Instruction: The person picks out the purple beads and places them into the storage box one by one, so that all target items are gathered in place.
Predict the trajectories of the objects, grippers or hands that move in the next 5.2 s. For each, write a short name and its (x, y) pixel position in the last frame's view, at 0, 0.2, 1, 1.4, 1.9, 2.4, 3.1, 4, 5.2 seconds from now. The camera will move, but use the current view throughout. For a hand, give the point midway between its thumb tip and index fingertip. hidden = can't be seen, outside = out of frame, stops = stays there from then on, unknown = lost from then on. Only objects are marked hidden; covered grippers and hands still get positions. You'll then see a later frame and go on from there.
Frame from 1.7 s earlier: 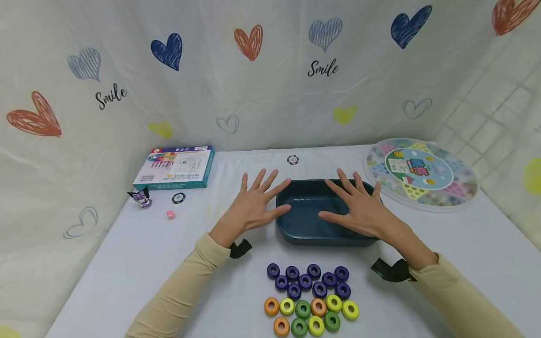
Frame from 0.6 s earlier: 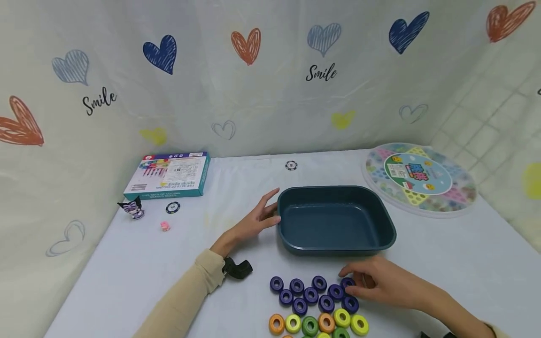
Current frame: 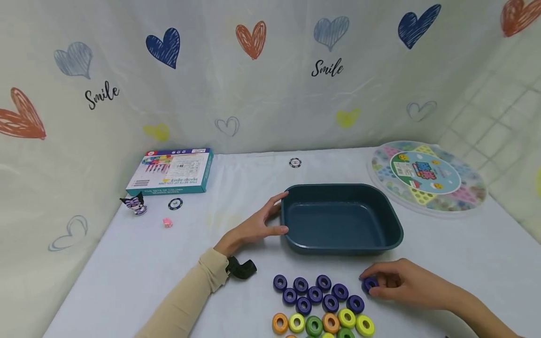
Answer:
purple ring bead: (369, 284) (390, 285) (398, 244) (339, 205) (309, 207) (297, 209) stops
purple ring bead: (280, 283) (280, 283) (280, 283) (280, 283) (280, 283) (280, 283) (280, 283) (277, 281) (308, 217)
right hand: (377, 288) (396, 287) (402, 248) (344, 209) (313, 211) (304, 210) (305, 208) (281, 287) (311, 222)

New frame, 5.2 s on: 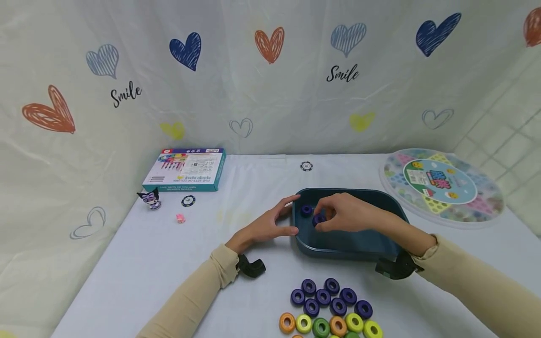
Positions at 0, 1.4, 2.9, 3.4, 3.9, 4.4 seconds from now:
purple ring bead: (319, 220) (306, 219) stops
purple ring bead: (298, 297) (298, 297) (296, 294) (289, 295) (293, 280) (314, 244)
right hand: (323, 224) (320, 222) (302, 299) (295, 301) (299, 286) (319, 249)

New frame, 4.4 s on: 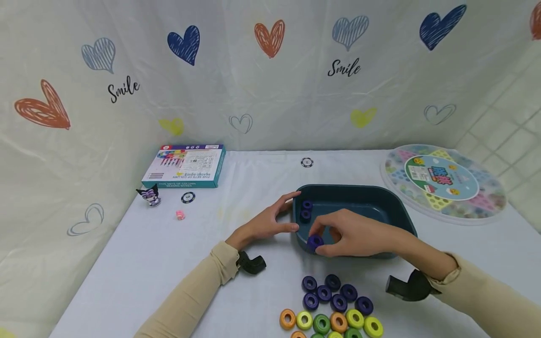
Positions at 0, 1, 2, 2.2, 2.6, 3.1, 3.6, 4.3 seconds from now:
purple ring bead: (314, 242) (316, 216) (306, 225) stops
right hand: (320, 247) (322, 219) (318, 227) (318, 226) (313, 221) (316, 272) (310, 287) (311, 281)

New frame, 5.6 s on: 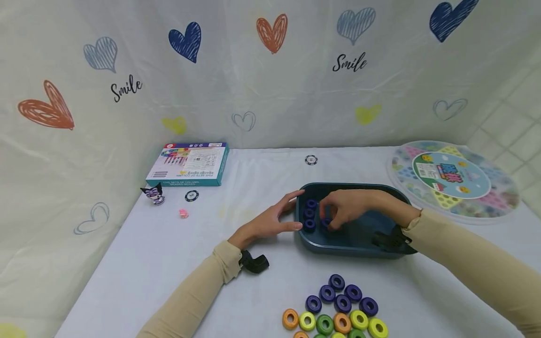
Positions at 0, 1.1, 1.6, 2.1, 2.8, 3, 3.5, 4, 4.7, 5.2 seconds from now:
purple ring bead: (328, 223) (313, 234) stops
purple ring bead: (369, 306) (369, 306) (369, 306) (369, 306) (369, 306) (368, 304) (376, 296) (389, 297) (394, 283) (374, 231)
right hand: (333, 226) (328, 234) (325, 231) (332, 241) (366, 296) (372, 308) (381, 299) (398, 302) (405, 283) (385, 235)

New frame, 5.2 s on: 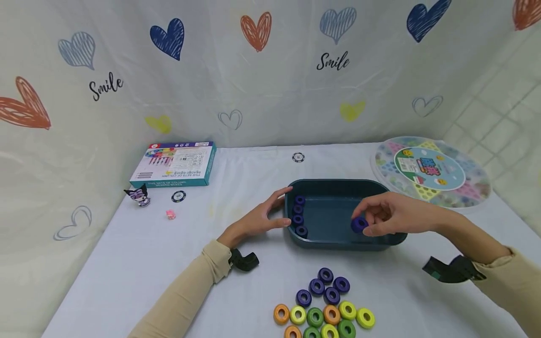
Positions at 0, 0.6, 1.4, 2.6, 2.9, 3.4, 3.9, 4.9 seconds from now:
purple ring bead: (359, 224) (328, 192) (315, 204) (310, 200) stops
purple ring bead: (341, 284) (341, 284) (341, 284) (341, 284) (341, 284) (341, 284) (341, 283) (358, 284)
right hand: (369, 227) (335, 196) (322, 205) (324, 206) (325, 226) (335, 268) (343, 287) (368, 288)

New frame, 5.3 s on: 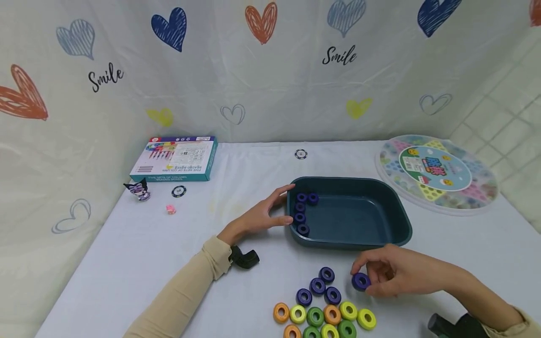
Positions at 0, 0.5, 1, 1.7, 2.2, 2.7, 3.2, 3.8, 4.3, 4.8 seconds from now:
purple ring bead: (360, 281) (353, 249) (346, 216) (333, 194) (327, 198) stops
right hand: (371, 284) (362, 252) (356, 219) (337, 197) (333, 200) (331, 201) (332, 199) (330, 210) (327, 253) (327, 278)

